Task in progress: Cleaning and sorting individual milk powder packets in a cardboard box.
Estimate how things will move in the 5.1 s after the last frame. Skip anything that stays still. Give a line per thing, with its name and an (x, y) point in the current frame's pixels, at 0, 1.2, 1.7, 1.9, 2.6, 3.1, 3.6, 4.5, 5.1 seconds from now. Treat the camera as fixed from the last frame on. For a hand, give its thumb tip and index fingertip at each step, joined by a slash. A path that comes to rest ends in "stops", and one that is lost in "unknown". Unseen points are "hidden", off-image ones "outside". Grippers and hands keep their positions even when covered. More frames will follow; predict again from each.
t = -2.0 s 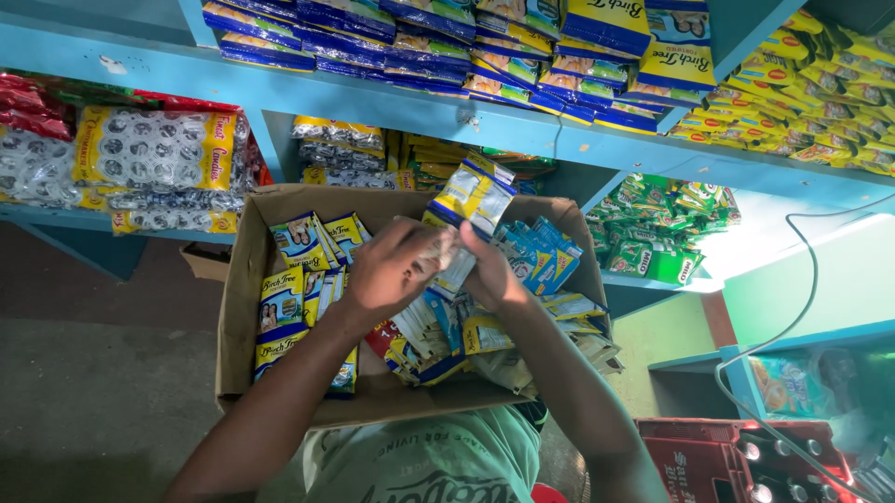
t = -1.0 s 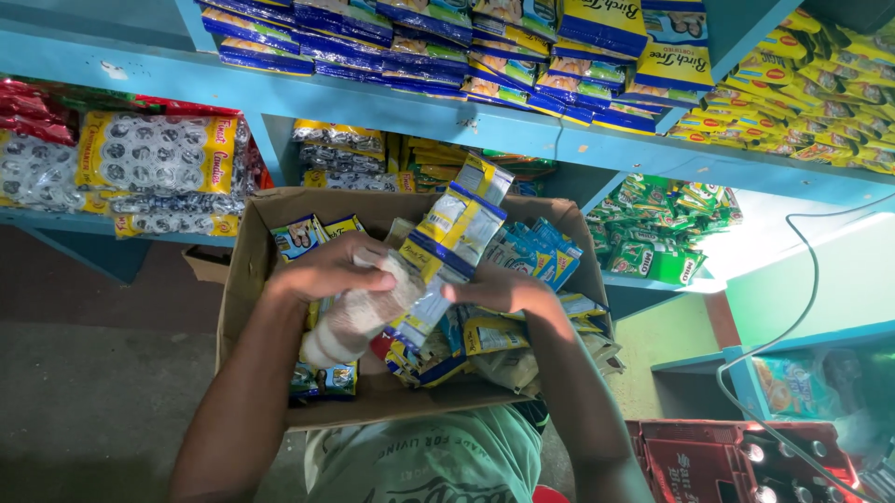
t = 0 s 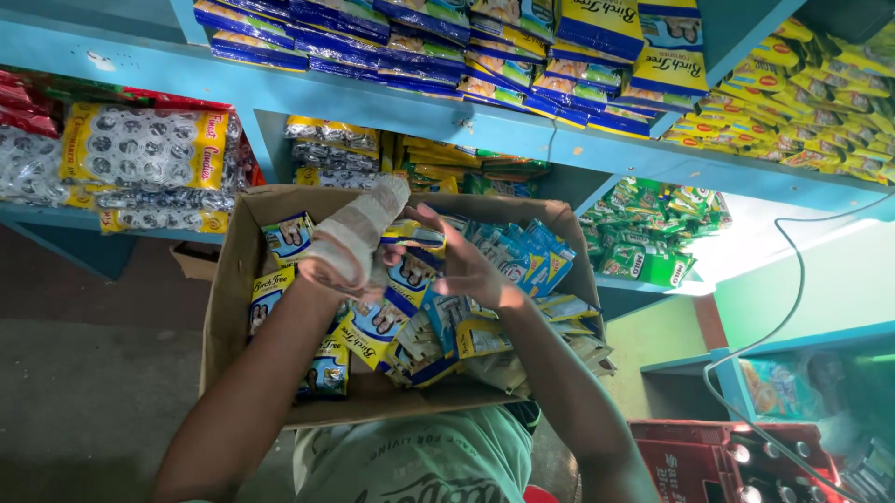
strip of yellow and blue Birch Tree milk sachets: (399, 291) (415, 259) (411, 263) (404, 276) (399, 276) (416, 261) (422, 245) (432, 266) (426, 269)
striped beige cleaning cloth: (355, 235) (409, 236) (407, 244) (385, 223) (381, 222) (409, 234) (412, 271) (377, 298) (377, 288)
left hand: (358, 202)/(398, 213) (422, 242)/(419, 222) (417, 236)/(416, 225) (393, 217)/(385, 204) (386, 217)/(374, 204) (422, 237)/(415, 220) (419, 272)/(424, 263) (414, 280)/(408, 277) (412, 272)/(403, 268)
right hand: (432, 287)/(418, 204) (482, 207)/(422, 207) (467, 225)/(418, 217) (461, 228)/(411, 221) (464, 224)/(399, 228) (477, 218)/(412, 221) (492, 205)/(433, 194) (471, 198)/(460, 215) (471, 201)/(440, 208)

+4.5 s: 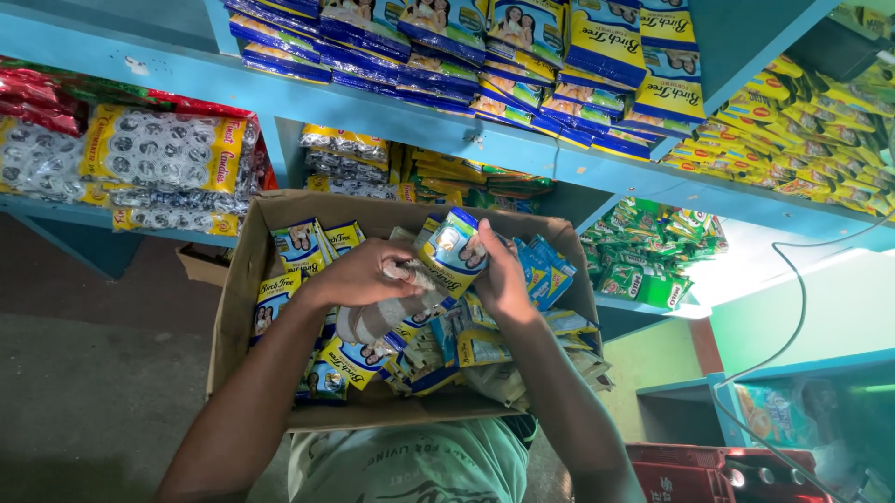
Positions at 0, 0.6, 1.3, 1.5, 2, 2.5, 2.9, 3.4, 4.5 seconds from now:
strip of yellow and blue Birch Tree milk sachets: (439, 277) (433, 280) (428, 286) (429, 288) (420, 284) (421, 288) (419, 291) (416, 290) (428, 281)
striped beige cleaning cloth: (385, 305) (386, 295) (418, 254) (398, 275) (401, 238) (412, 236) (416, 238) (406, 236) (378, 275)
left hand: (422, 289)/(415, 286) (421, 282)/(412, 277) (417, 256)/(428, 235) (408, 269)/(421, 247) (411, 249)/(411, 224) (417, 244)/(414, 222) (417, 249)/(419, 228) (414, 246)/(409, 228) (406, 249)/(408, 246)
right hand: (481, 214)/(468, 230) (480, 217)/(449, 222) (475, 215)/(453, 248) (474, 218)/(452, 246) (475, 228)/(442, 226) (465, 240)/(431, 229) (467, 233)/(419, 240) (477, 240)/(419, 242) (466, 236)/(471, 207)

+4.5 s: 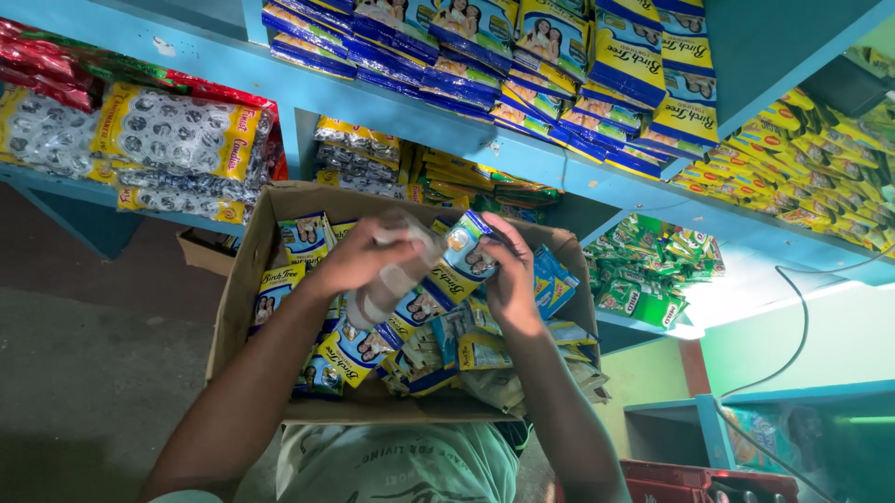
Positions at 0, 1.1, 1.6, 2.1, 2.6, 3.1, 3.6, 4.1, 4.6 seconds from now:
strip of yellow and blue Birch Tree milk sachets: (439, 282) (440, 268) (439, 265) (446, 261) (463, 247) (465, 248) (455, 250) (465, 248) (442, 256)
striped beige cleaning cloth: (392, 272) (389, 236) (407, 226) (409, 230) (443, 293) (426, 260) (395, 240) (379, 292) (398, 270)
left hand: (422, 248)/(423, 246) (403, 207)/(400, 202) (412, 236)/(413, 210) (419, 236)/(411, 214) (452, 290)/(450, 276) (428, 258)/(436, 247) (418, 227)/(407, 213) (420, 286)/(403, 280) (421, 237)/(414, 241)
right hand: (481, 239)/(487, 211) (453, 247)/(463, 231) (452, 252)/(463, 234) (474, 238)/(471, 233) (507, 222)/(489, 225) (501, 223)/(477, 224) (504, 221)/(477, 220) (531, 215)/(498, 211) (486, 231)/(454, 227)

